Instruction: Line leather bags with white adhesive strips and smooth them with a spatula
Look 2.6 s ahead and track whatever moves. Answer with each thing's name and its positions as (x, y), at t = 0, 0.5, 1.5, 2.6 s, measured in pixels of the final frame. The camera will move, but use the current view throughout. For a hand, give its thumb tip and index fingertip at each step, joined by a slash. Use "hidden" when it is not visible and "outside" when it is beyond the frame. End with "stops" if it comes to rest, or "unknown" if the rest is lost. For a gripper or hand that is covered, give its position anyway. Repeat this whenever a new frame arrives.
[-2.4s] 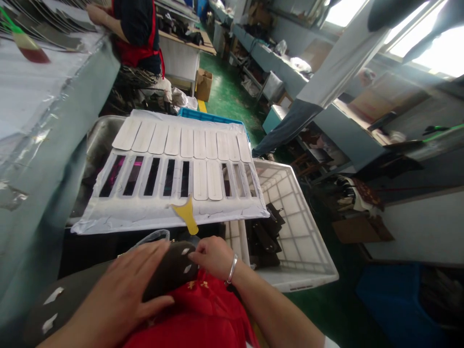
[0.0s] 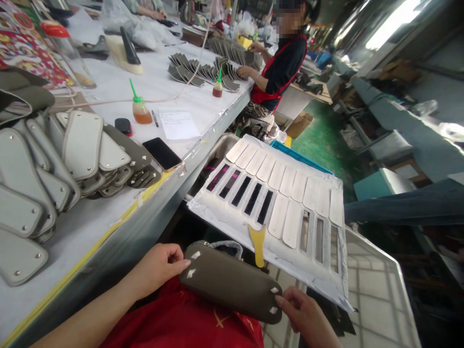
olive-gray leather panel: (231, 282) (232, 282) (236, 291) (226, 282)
left hand: (191, 260)/(179, 268) (191, 262)/(178, 265) (202, 281)/(218, 287) (279, 320)/(282, 289)
right hand: (277, 295)/(286, 308) (276, 295)/(284, 306) (279, 301)/(286, 307) (281, 305)/(285, 301)

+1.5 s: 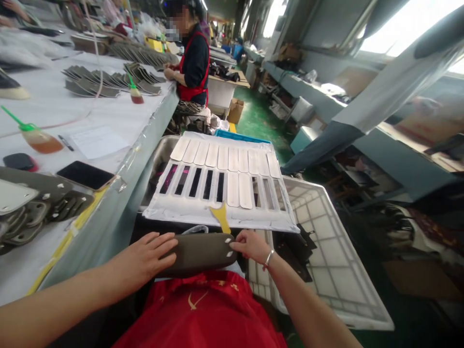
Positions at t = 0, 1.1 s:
left hand: (158, 261)/(175, 259) (233, 257)/(233, 236)

